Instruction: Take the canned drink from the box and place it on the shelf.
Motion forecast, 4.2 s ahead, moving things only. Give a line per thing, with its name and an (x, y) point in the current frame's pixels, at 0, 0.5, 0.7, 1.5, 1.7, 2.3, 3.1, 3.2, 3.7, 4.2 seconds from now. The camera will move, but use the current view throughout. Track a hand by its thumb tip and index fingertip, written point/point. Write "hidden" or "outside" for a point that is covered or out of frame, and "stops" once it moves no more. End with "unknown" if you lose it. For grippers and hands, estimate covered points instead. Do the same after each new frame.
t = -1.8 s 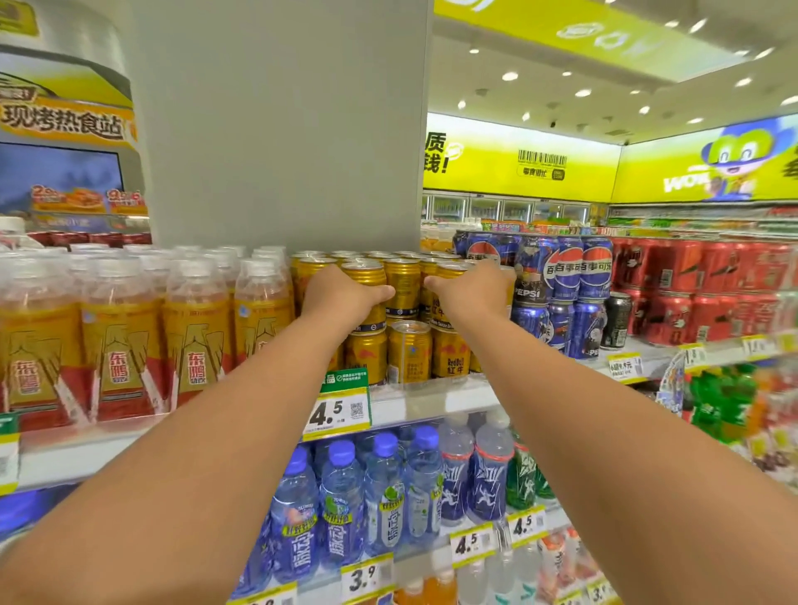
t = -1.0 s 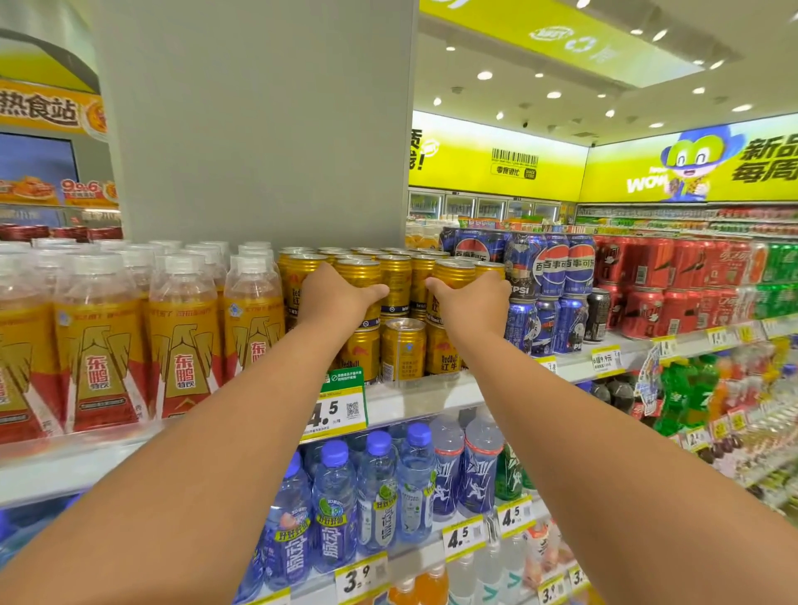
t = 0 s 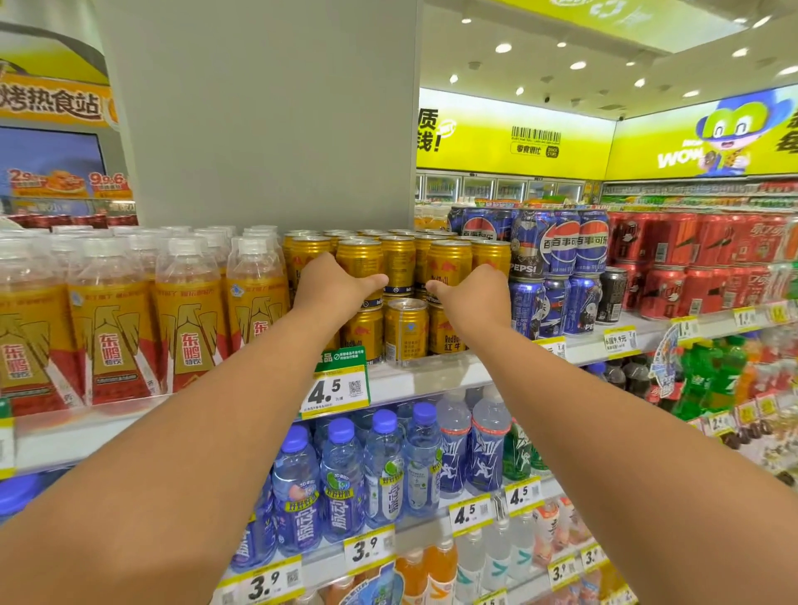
left hand: (387, 271)/(333, 255) (378, 271)/(332, 258) (385, 282)/(333, 263) (402, 590)/(348, 566) outside outside outside outside outside outside
right hand: (428, 277)/(460, 292) (450, 282)/(476, 302) (462, 296)/(485, 289) (441, 573)/(431, 519) outside outside outside outside outside outside

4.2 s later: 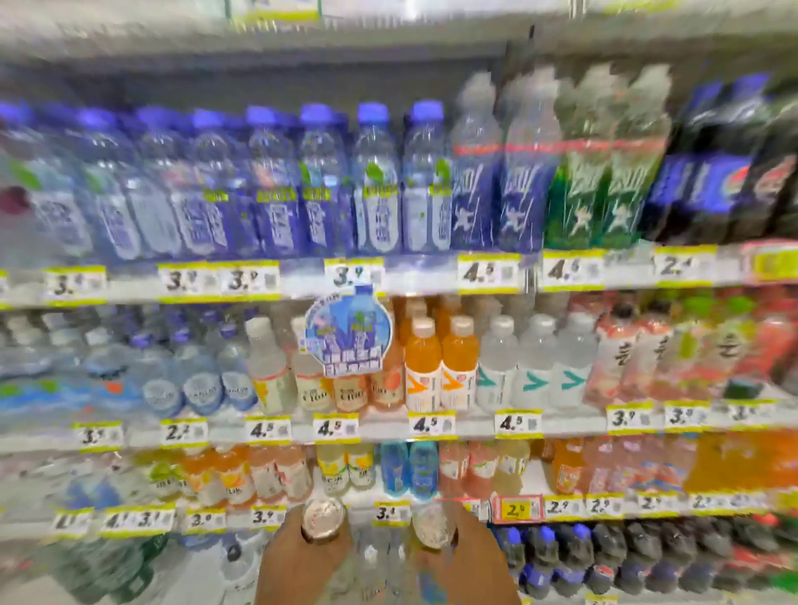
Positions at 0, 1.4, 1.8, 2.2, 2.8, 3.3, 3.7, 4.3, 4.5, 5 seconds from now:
gold Red Bull can: (324, 521) outside outside outside outside outside outside hidden hidden hidden
gold Red Bull can: (433, 526) outside outside outside outside outside outside stops
left hand: (352, 539)/(327, 515) outside outside outside outside outside outside unknown
right hand: (414, 546)/(428, 510) outside outside outside outside outside outside unknown

